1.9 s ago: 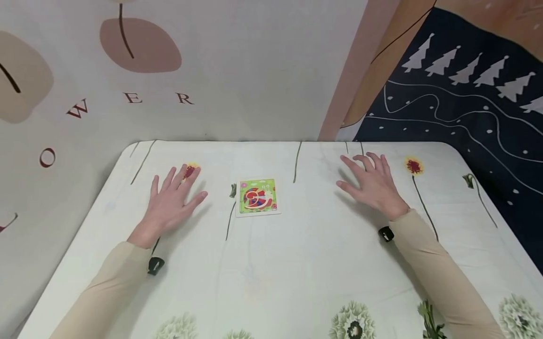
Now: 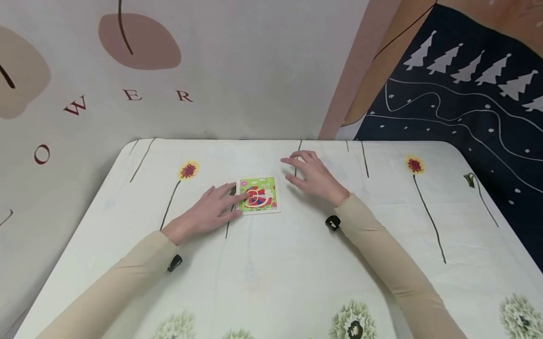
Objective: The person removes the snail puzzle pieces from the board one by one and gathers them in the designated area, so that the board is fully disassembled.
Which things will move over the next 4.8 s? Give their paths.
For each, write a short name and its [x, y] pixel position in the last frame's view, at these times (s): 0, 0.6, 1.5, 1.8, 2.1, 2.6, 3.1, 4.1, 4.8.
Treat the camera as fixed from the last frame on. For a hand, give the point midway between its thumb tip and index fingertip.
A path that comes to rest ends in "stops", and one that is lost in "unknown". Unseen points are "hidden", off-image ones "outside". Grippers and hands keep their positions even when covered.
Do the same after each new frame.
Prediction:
right hand: [277, 169] [259, 174] [241, 181] [236, 183] [238, 183] [240, 183] [241, 183] [240, 181] [244, 177]

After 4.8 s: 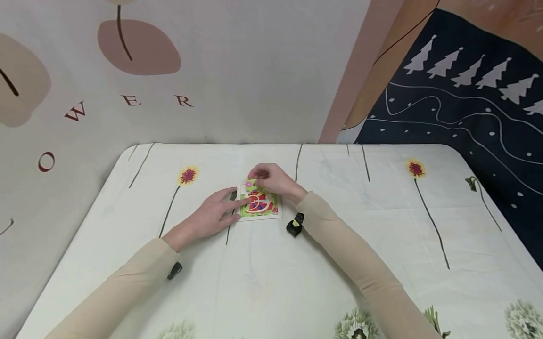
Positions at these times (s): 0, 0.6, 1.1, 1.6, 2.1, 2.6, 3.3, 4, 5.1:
green corner puzzle piece with pink flower: [251, 186] [258, 182] [270, 178] [280, 177] [292, 177] [301, 175] [311, 178] stops
right hand: [244, 182] [253, 177] [265, 173] [275, 173] [286, 172] [296, 171] [306, 173] [308, 173] [289, 173]

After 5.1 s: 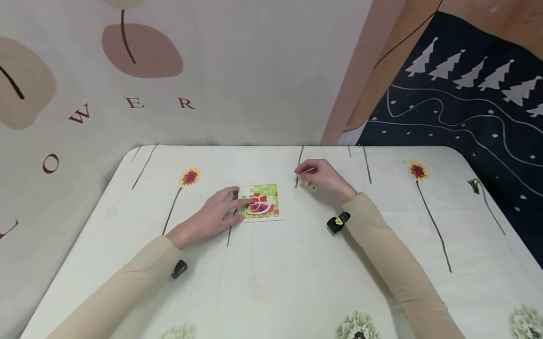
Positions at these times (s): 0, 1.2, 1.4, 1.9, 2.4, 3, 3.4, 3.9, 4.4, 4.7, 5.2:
right hand: [290, 175] [260, 185] [255, 186] [248, 188] [246, 191] [252, 192] [254, 191] [251, 186] [251, 186] [252, 186] [259, 183]

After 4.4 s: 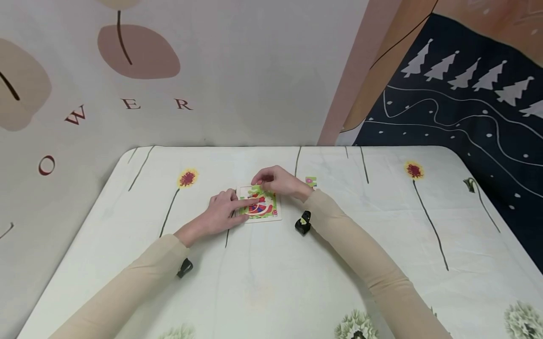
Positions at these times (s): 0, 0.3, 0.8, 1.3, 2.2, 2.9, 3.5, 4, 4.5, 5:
green edge puzzle piece: [258, 189] [259, 189] [265, 189] [275, 188] [295, 188] [315, 184] [325, 182] stops
right hand: [249, 186] [250, 186] [257, 184] [269, 181] [289, 182] [308, 178] [320, 176] stops

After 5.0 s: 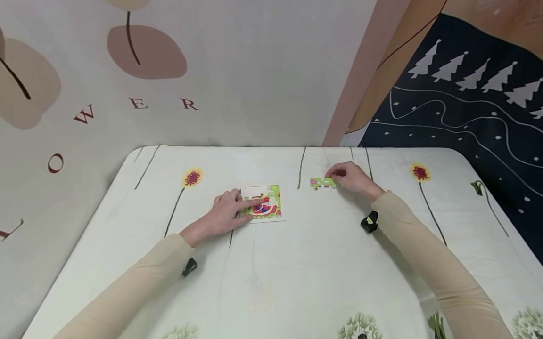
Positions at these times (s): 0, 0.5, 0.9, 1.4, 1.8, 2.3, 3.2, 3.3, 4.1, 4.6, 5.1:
left hand: [249, 210] [251, 209] [259, 211] stops
right hand: [323, 177] [323, 175] [317, 172] [300, 173] [284, 176] [270, 183] [264, 192] [264, 192] [266, 189] [269, 185] [278, 184]

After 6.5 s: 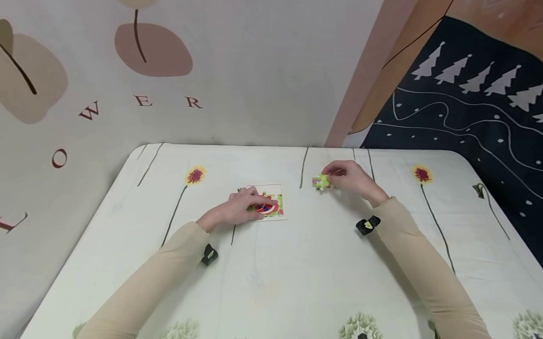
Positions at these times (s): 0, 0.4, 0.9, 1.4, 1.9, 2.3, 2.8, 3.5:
light green corner puzzle piece: [323, 182] [333, 182] [344, 183] stops
right hand: [319, 176] [327, 177] [340, 178] stops

